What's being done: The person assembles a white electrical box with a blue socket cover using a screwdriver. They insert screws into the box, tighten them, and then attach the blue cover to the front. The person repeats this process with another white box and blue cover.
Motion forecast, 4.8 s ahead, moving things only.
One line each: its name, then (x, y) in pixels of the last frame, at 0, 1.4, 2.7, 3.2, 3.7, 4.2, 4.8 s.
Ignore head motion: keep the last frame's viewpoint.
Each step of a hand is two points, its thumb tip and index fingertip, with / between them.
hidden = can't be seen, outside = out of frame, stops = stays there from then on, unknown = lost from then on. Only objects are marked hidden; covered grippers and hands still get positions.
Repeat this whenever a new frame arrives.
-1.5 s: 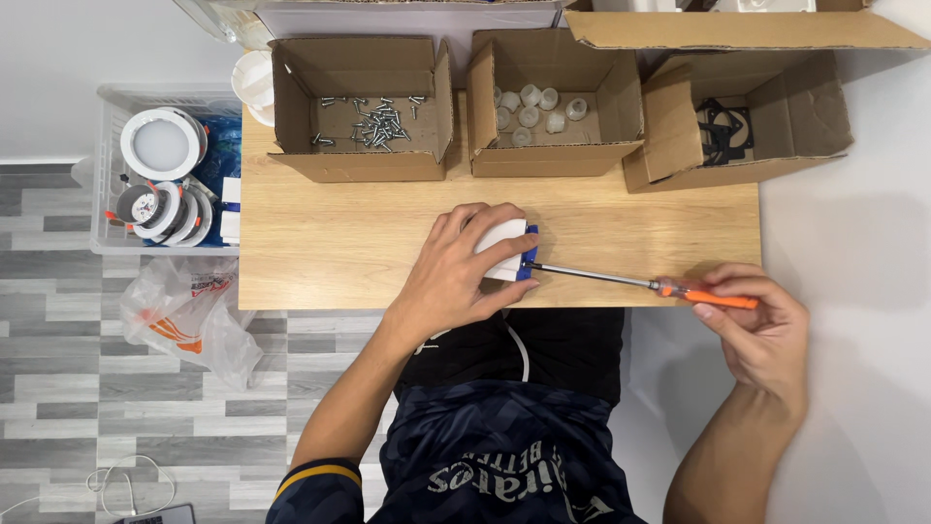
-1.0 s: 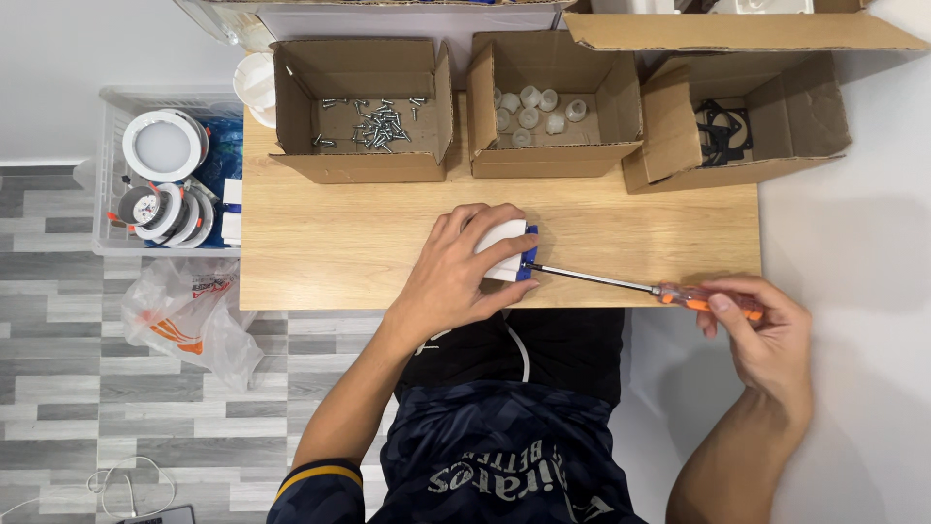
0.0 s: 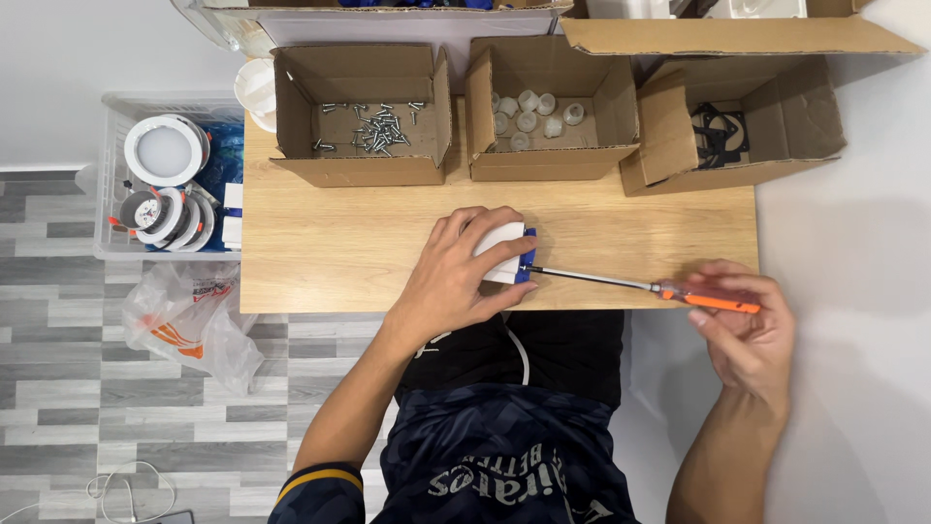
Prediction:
white electrical box with blue cover: (505, 253) (504, 254) (500, 256) (498, 250) (492, 226) (499, 243) (503, 246)
orange-handled screwdriver: (650, 287) (654, 294) (669, 273) (676, 264) (673, 266) (658, 274) (654, 277)
left hand: (533, 283)/(531, 244) (533, 283)/(529, 244) (411, 101)/(405, 68) (517, 286)/(507, 206) (508, 245)/(508, 219) (520, 267)/(527, 240) (512, 265)/(534, 243)
right hand: (695, 318)/(722, 287) (721, 313)/(726, 267) (730, 304)/(749, 292) (748, 285)/(752, 273) (763, 282)/(761, 272) (738, 284)/(737, 274) (728, 281)/(721, 281)

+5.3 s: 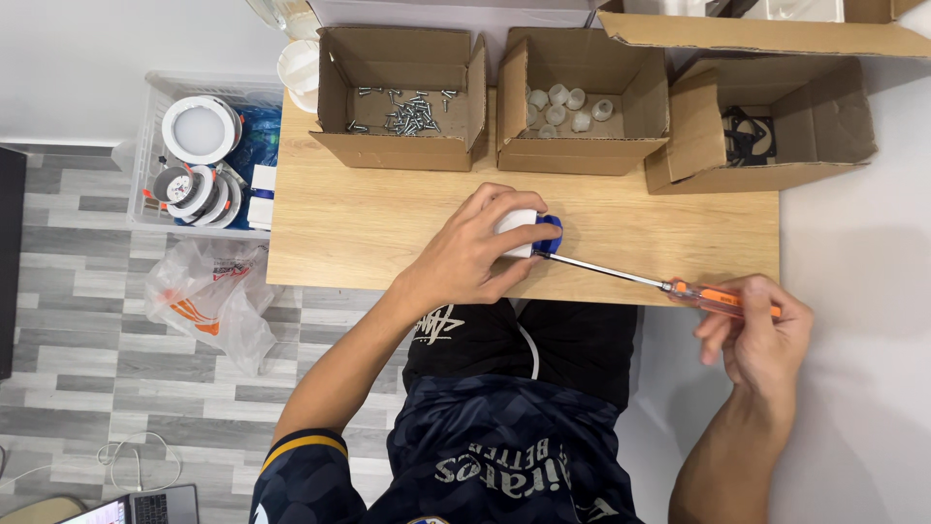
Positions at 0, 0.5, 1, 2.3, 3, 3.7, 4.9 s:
right hand: (749, 278)/(713, 305) (720, 301)/(728, 282) (726, 273)/(703, 278) (731, 268)/(703, 264) (739, 280)/(711, 262) (722, 284)/(705, 266) (712, 305)/(743, 275)

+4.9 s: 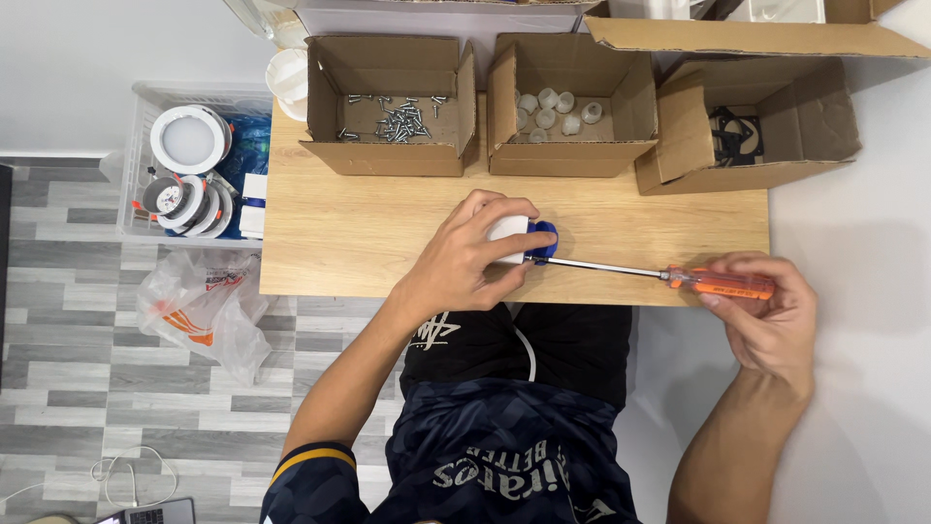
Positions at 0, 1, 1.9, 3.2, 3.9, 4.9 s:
orange-handled screwdriver: (660, 274) (655, 284) (680, 276) (683, 247) (684, 273) (662, 273)
left hand: (525, 257)/(552, 239) (529, 258)/(551, 239) (550, 274)/(559, 243) (529, 271)/(522, 223) (529, 266)/(540, 236) (533, 266)/(542, 244)
right hand: (706, 303)/(735, 272) (722, 277)/(687, 281) (730, 307)/(756, 293) (744, 280)/(754, 265) (771, 276)/(764, 276) (736, 267)/(728, 279)

